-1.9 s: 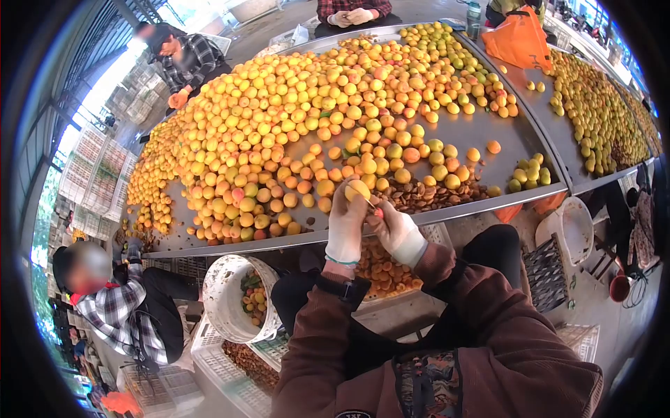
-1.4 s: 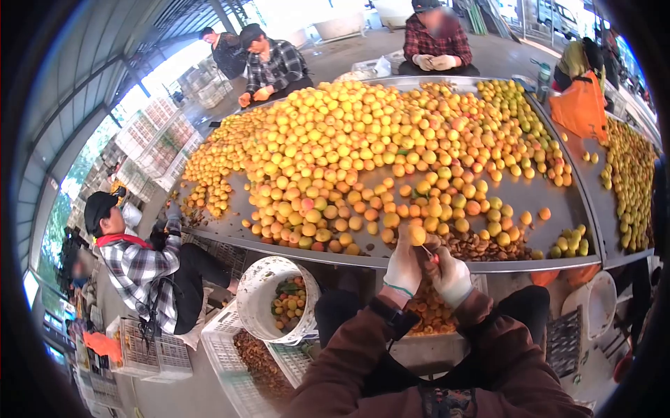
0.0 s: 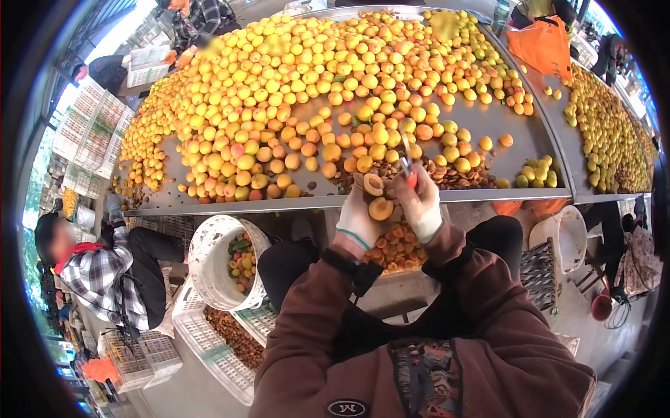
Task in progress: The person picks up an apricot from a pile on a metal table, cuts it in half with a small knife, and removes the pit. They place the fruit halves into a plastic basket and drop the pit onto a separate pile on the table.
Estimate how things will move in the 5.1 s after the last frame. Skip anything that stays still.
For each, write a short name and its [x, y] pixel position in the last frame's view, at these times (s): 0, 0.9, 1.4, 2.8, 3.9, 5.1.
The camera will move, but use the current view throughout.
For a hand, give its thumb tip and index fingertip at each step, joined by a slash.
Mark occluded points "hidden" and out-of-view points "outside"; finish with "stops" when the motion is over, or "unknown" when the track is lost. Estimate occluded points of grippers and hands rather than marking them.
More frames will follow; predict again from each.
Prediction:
small curved knife with red handle: [408, 167] [433, 136] [438, 124] [384, 129] [385, 169] [377, 180]
yellow-orange apricot: [377, 198] [403, 177] [393, 161] hidden hidden hidden
yellow apricot: hidden hidden hidden [376, 139] [369, 160] [360, 160]
left hand: [356, 174]/[382, 175] [396, 163]/[408, 160] [375, 139]/[392, 146] [372, 167]/[374, 166] [358, 155]/[371, 149] [350, 155]/[367, 156]
right hand: [397, 183]/[400, 182] [413, 133]/[412, 137] [427, 112]/[425, 135] [376, 145]/[382, 132] [389, 187]/[387, 191] [379, 193]/[385, 185]

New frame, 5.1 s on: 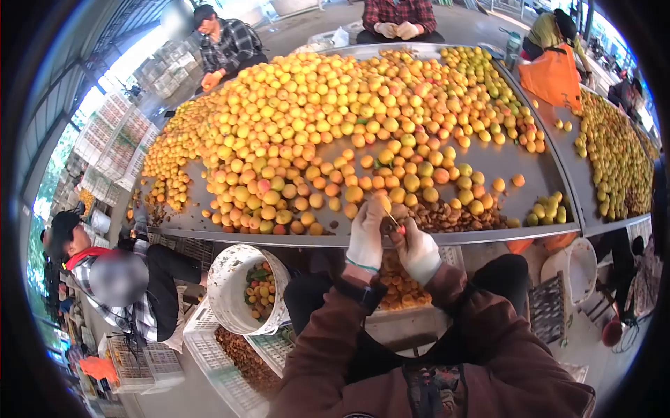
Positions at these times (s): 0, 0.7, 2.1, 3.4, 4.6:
small curved knife with red handle: [396, 224] [400, 221] [407, 216] [449, 185] [437, 183]
yellow apricot: [381, 206] [386, 203] [399, 228] [404, 231] [406, 220]
left hand: [373, 201]/[388, 202] [388, 205]/[388, 193] [399, 222]/[406, 222] [399, 223]/[405, 226] [402, 201]/[411, 212]
right hand: [397, 236]/[403, 228] [397, 231]/[401, 230] [404, 225]/[412, 224] [423, 184]/[425, 203] [414, 179]/[415, 191]

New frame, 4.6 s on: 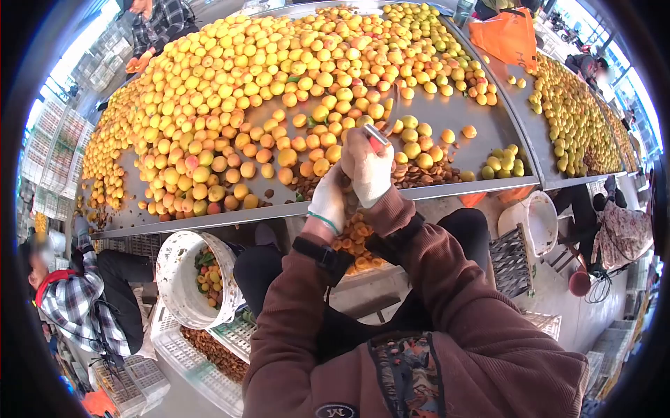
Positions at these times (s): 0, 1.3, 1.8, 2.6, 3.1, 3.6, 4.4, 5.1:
small curved knife with red handle: [378, 135] [387, 118] [394, 153] [351, 187] [352, 187] [343, 192] [346, 187] [343, 196]
yellow apricot: [347, 180] [302, 163] hidden hidden hidden hidden hidden hidden
orange apricot: hidden [381, 128] [368, 165] [333, 170] [333, 175] [325, 174] [329, 171] [328, 181]
left hand: [340, 159]/[351, 170] [313, 162]/[311, 154] [359, 207]/[353, 190] [331, 176]/[328, 162] [341, 185]/[328, 165] [312, 171]/[330, 169] [332, 173]/[331, 157] [308, 172]/[339, 174]
right hand: [350, 132]/[352, 146] [381, 133]/[394, 126] [375, 173]/[377, 165] [355, 201]/[356, 204] [349, 203]/[353, 205] [344, 204]/[351, 196] [344, 201]/[344, 205] [341, 205]/[351, 194]

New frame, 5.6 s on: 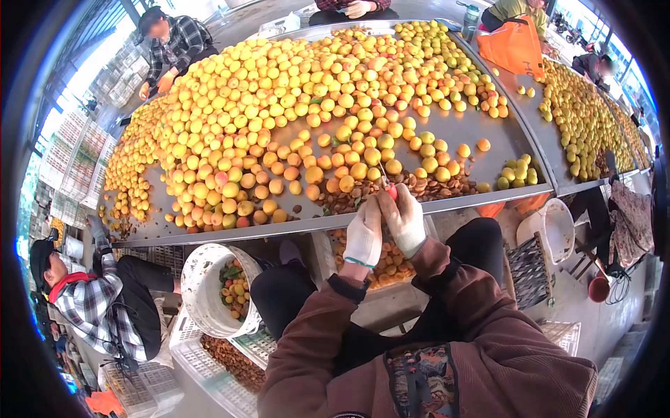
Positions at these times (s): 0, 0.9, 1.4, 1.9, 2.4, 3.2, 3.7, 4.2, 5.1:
small curved knife with red handle: [387, 184] [389, 181] [412, 150] [411, 146] [407, 137] [426, 155] [421, 152] [389, 178] [381, 192]
orange apricot: [377, 202] [372, 220] [378, 211] [375, 207] [376, 207] [365, 204] hidden hidden hidden
yellow apricot: [429, 164] [429, 164] [429, 164] [429, 164] [429, 164] [429, 164] [407, 174] [364, 190] [365, 193]
left hand: [374, 201]/[381, 201] [356, 195]/[378, 197] [365, 195]/[388, 216] [359, 188]/[375, 195] [364, 175]/[381, 186] [375, 183]/[377, 183] [399, 212]/[396, 211] [350, 180]/[367, 178] [354, 188]/[366, 187]
right hand: [381, 196]/[389, 199] [383, 194]/[385, 197] [392, 149]/[395, 171] [388, 149]/[390, 169] [388, 138]/[393, 160] [425, 160]/[436, 154] [417, 165]/[424, 181] [389, 190]/[386, 198] [380, 200]/[374, 207]

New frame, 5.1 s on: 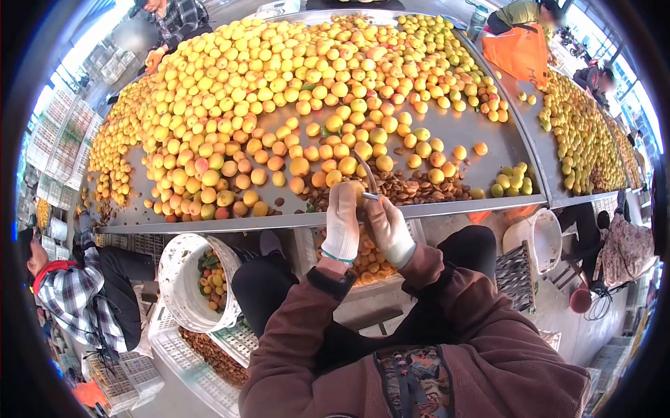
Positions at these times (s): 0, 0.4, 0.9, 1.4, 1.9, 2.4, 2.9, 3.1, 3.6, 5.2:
small curved knife with red handle: [372, 193] [369, 190] [360, 198] [364, 195] [355, 201] [358, 195] [360, 193] [356, 201] [355, 203] [379, 188]
yellow apricot: [354, 192] [351, 188] [345, 185] [354, 184] [345, 183] [347, 184] [344, 180] [345, 186] [346, 188] [356, 216]
left hand: [342, 188]/[356, 186] [355, 187]/[353, 188] [324, 178]/[354, 177] [345, 179]/[352, 171] [328, 172]/[350, 180] [344, 181]/[350, 174] [344, 173]/[351, 166] [327, 175]/[358, 175] [329, 178]/[358, 190] [341, 197]/[361, 208]
right hand: [369, 202]/[362, 208] [366, 203]/[366, 202] [359, 208]/[353, 212] [362, 209]/[358, 213] [356, 209]/[361, 210] [357, 209]/[353, 212] [358, 207]/[351, 206] [353, 209]/[356, 198] [350, 213]/[360, 193] [370, 206]/[372, 204]

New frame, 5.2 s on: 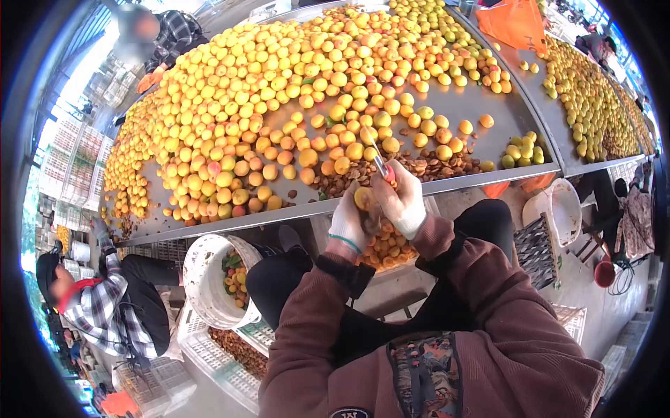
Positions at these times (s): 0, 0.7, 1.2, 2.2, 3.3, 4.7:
small curved knife with red handle: [382, 167] [426, 153] [421, 123] [458, 100] [385, 168] [375, 173]
yellow apricot: [365, 199] [388, 196] [368, 196] [342, 177] hidden hidden
golden apricot: [444, 153] hidden hidden [455, 114] [361, 171] [358, 176]
left hand: [350, 182]/[370, 191] [368, 179]/[397, 193] [363, 177]/[372, 171] [337, 146]/[329, 138] [346, 167]/[363, 162] [365, 177]/[364, 171]
right hand: [375, 185]/[377, 184] [404, 143]/[406, 161] [404, 130]/[401, 141] [451, 103]/[452, 101] [381, 180]/[376, 171] [379, 182]/[383, 183]

